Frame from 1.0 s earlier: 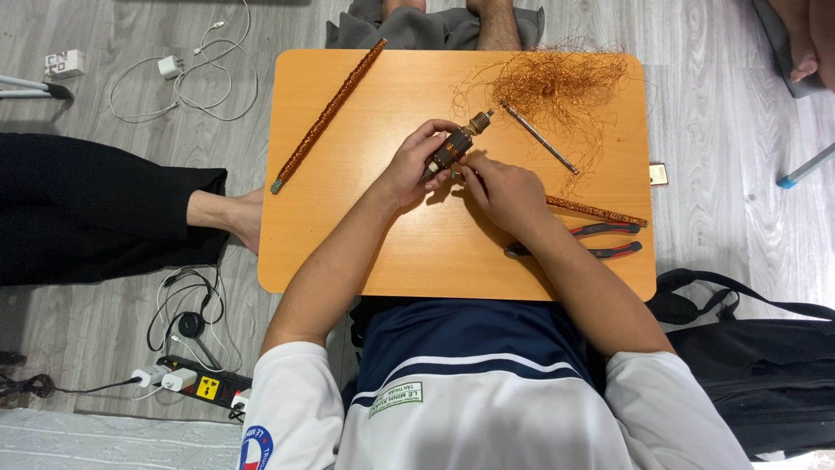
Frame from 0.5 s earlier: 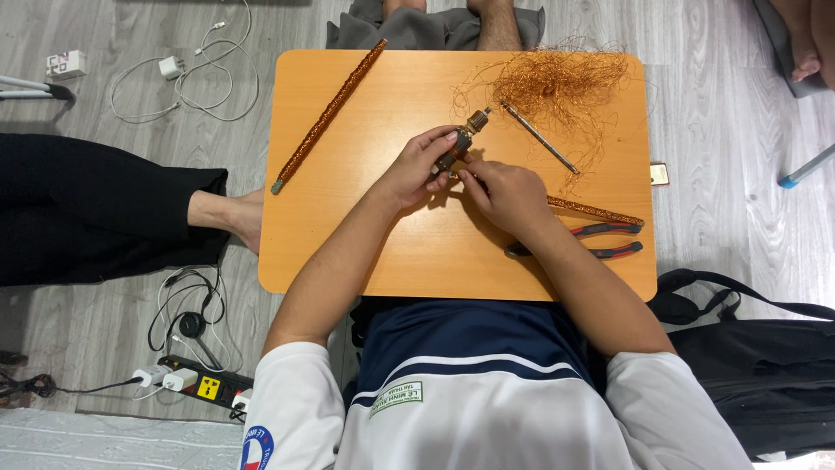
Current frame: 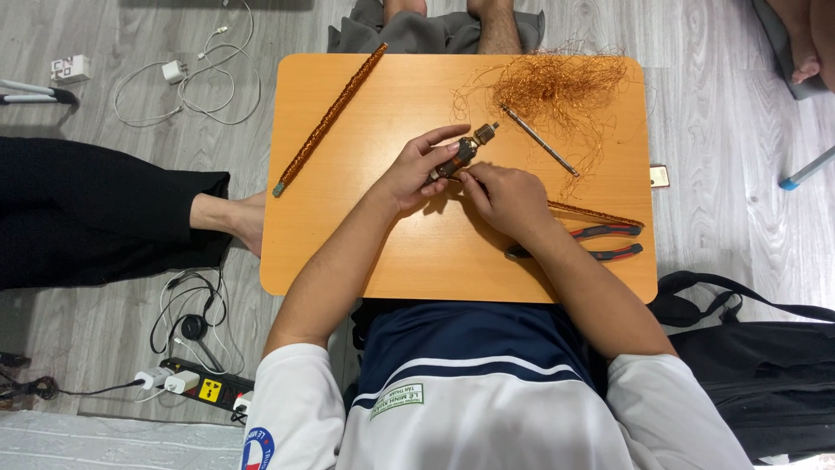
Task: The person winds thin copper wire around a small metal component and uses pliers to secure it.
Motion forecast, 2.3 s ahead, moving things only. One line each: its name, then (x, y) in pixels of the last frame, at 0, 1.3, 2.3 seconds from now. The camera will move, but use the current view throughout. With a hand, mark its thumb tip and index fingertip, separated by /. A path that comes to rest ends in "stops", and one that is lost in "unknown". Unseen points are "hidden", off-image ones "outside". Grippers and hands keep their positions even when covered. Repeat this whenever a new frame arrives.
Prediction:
left hand: (454, 144)/(462, 128) (459, 152)/(467, 133) (466, 163)/(462, 140)

